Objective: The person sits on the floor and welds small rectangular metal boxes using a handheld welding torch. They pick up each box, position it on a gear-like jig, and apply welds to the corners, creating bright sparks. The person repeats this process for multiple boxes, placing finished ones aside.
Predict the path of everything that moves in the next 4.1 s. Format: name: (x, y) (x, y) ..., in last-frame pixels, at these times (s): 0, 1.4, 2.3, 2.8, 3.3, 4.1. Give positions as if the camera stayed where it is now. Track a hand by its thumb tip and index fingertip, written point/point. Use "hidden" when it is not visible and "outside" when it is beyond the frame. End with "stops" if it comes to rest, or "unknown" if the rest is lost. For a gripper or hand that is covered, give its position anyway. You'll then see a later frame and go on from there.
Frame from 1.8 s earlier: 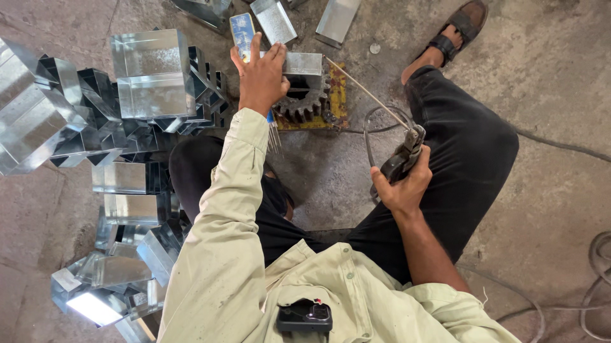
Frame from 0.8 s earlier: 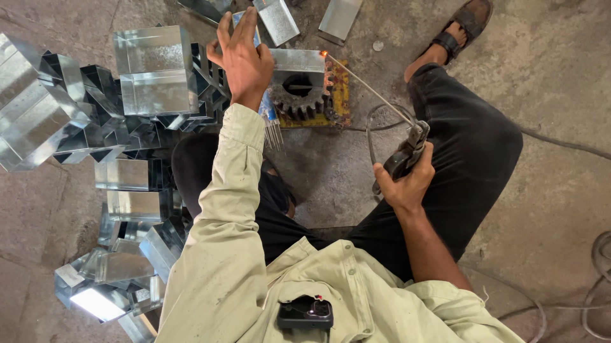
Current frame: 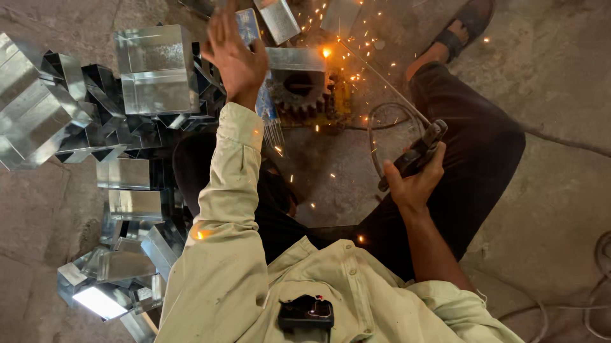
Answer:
small rectangular sheet-metal box: (292, 61) (288, 61) (286, 41) (291, 53) (293, 46) (291, 47)
left hand: (251, 38)/outside (291, 64)/(294, 56) (300, 101)/(296, 76) (304, 109)/(297, 85) (300, 100)/(300, 82) (293, 74)/(284, 62)

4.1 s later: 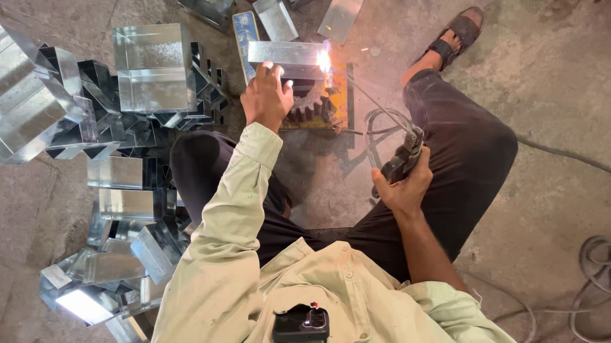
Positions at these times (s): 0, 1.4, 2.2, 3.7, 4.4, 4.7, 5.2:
welding electrode holder with rod: (404, 160) (421, 161) (396, 151) (409, 149) (408, 150) (409, 149) (402, 149)
small rectangular sheet-metal box: (287, 58) (285, 75) (288, 65) (288, 65) (276, 79) (267, 70) outside
left hand: (289, 84)/(280, 73) (281, 68)/(293, 64) (259, 44)/(259, 39) (252, 46)/(246, 34) (282, 75)/(281, 63) (265, 75)/(266, 67) (193, 53)/(144, 26)
right hand: (374, 168)/(402, 153) (391, 165)/(421, 153) (369, 160)/(396, 146) (379, 156)/(408, 144) (381, 154)/(410, 141) (380, 155)/(409, 141) (377, 158)/(400, 146)

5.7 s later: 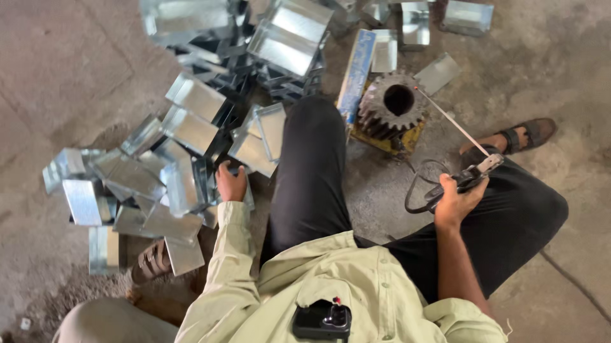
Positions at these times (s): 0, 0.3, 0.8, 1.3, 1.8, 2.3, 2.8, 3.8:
welding electrode holder with rod: (466, 179) (464, 178) (495, 146) (517, 159) (543, 161) (539, 140) (525, 185) (502, 185)
small rectangular sheet-metal box: (271, 130) (271, 130) (270, 162) (243, 170) (387, 52) (401, 69) (401, 68) (402, 76)
left hand: (242, 165)/(227, 159) (252, 168)/(242, 165) (260, 179)/(253, 172) (230, 181)/(218, 178) (368, 43)/(385, 25) (409, 57)/(413, 50) (398, 109)/(412, 79) (384, 116)/(384, 107)
right hand: (446, 176)/(467, 169) (443, 176)/(470, 165) (477, 137)/(526, 131) (550, 130)/(538, 137) (554, 143)/(557, 146) (504, 133)/(541, 136) (492, 177)/(544, 169) (474, 179)/(520, 171)

